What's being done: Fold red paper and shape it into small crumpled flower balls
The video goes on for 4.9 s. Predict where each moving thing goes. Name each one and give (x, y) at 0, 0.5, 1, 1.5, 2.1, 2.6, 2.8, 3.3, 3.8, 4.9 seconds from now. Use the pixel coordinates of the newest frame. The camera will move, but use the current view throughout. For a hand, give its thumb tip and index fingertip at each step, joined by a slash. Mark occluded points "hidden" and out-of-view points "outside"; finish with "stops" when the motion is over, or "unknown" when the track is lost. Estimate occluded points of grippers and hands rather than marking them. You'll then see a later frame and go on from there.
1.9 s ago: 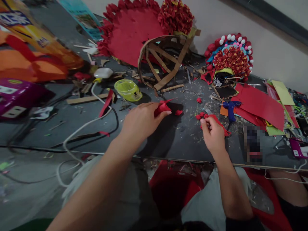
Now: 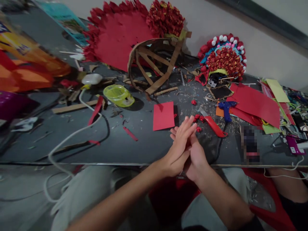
red paper square: hidden hidden hidden (194, 132) (186, 135) (190, 136) (191, 141) (190, 129) (188, 136) (192, 146)
left hand: (187, 145)/(195, 125) (152, 225)/(189, 176) (174, 157)/(189, 151) (189, 137)/(196, 129) (184, 133)/(189, 132) (188, 135)/(193, 129) (190, 141)/(194, 137) (185, 131)/(189, 131) (185, 141)/(187, 142) (192, 147)/(198, 149)

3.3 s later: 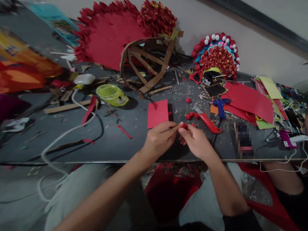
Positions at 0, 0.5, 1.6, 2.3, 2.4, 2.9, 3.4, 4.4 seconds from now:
red paper square: (184, 126) (182, 133) (186, 142) (183, 121) stops
red paper square: (158, 114) (158, 114) (158, 114) (158, 114) (157, 110) (181, 119) (185, 133) (188, 129)
left hand: (178, 128)/(183, 128) (178, 136)/(180, 138) (184, 142)/(191, 145) (176, 122)/(175, 107) (173, 122)/(167, 106) (174, 125)/(182, 125) (189, 146)/(189, 127) (179, 135)/(190, 130)
right hand: (179, 128)/(180, 135) (174, 133)/(178, 146) (182, 143)/(187, 155) (194, 116)/(190, 135) (195, 116)/(191, 134) (179, 127)/(177, 125) (187, 121)/(181, 132) (178, 131)/(182, 134)

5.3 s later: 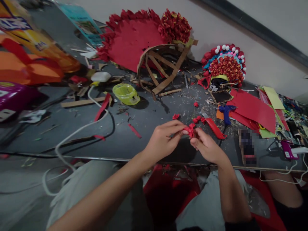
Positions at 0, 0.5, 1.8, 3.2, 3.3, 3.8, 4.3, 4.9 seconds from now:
red paper square: (191, 131) (192, 132) (198, 141) (194, 133) (194, 133) (193, 132) (192, 132) (196, 149)
left hand: (184, 130)/(190, 135) (184, 133)/(195, 132) (193, 147)/(196, 146) (185, 136)/(200, 127) (187, 138)/(199, 126) (187, 134)/(196, 134) (189, 131)/(195, 134) (194, 153)/(198, 154)
right hand: (189, 139)/(189, 140) (187, 133)/(187, 139) (191, 139)/(192, 155) (189, 134)/(180, 140) (191, 133)/(183, 140) (190, 132)/(187, 145) (188, 134)/(181, 144) (187, 153)/(187, 163)

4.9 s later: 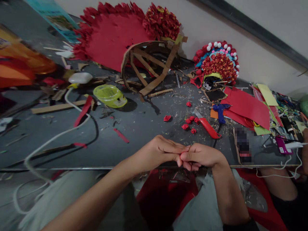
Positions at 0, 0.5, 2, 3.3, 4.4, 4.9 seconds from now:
blue hot glue gun: (220, 110) (220, 110) (226, 109) (226, 110) (227, 107) (225, 109)
red paper square: (184, 153) (183, 139) (163, 120) stops
left hand: (186, 156)/(191, 157) (187, 140)/(192, 141) (165, 120)/(169, 118) stops
right hand: (178, 157)/(180, 167) (183, 132)/(186, 153) (227, 117)/(229, 118) (226, 122)/(225, 122) (225, 118)/(227, 117) (223, 120)/(227, 116)

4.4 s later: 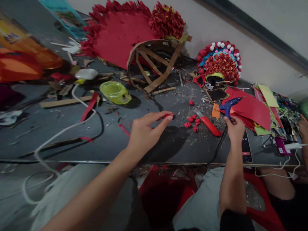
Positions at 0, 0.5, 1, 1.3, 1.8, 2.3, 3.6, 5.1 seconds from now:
blue hot glue gun: (229, 107) (226, 108) (225, 106) (223, 106) (231, 106) (228, 108) (225, 101) (224, 102)
right hand: (226, 117)/(229, 117) (224, 119)/(228, 115) (226, 119)/(227, 114) (224, 119)/(225, 114) (230, 116)/(230, 114) (232, 115)/(231, 115) (227, 114)/(229, 116) (229, 116)/(229, 119)

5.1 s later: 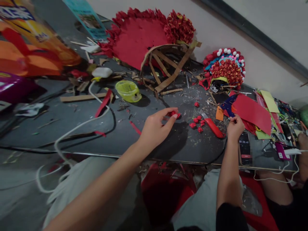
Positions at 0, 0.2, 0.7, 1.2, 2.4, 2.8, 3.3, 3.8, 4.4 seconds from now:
red utility knife: (213, 126) (213, 126) (213, 126) (213, 126) (213, 126) (213, 126) (208, 123) (202, 120) (210, 121)
loosely crumpled red paper ball: (179, 116) (179, 116) (179, 116) (179, 116) (178, 115) (189, 126) hidden hidden hidden
left hand: (176, 115)/(177, 111) (176, 115)/(177, 110) (175, 116)/(177, 111) (175, 114)/(177, 111) (181, 120)/(179, 110) (193, 134)/(193, 116) (193, 127)/(194, 123) (197, 132)/(195, 117) (191, 124)/(190, 125)
right hand: (232, 119)/(232, 121) (233, 121)/(232, 123) (231, 118)/(230, 120) (232, 118)/(232, 121) (195, 127)/(199, 115) (197, 114)/(193, 107) (192, 110)/(189, 109) (202, 120)/(198, 117) (211, 122)/(209, 121)

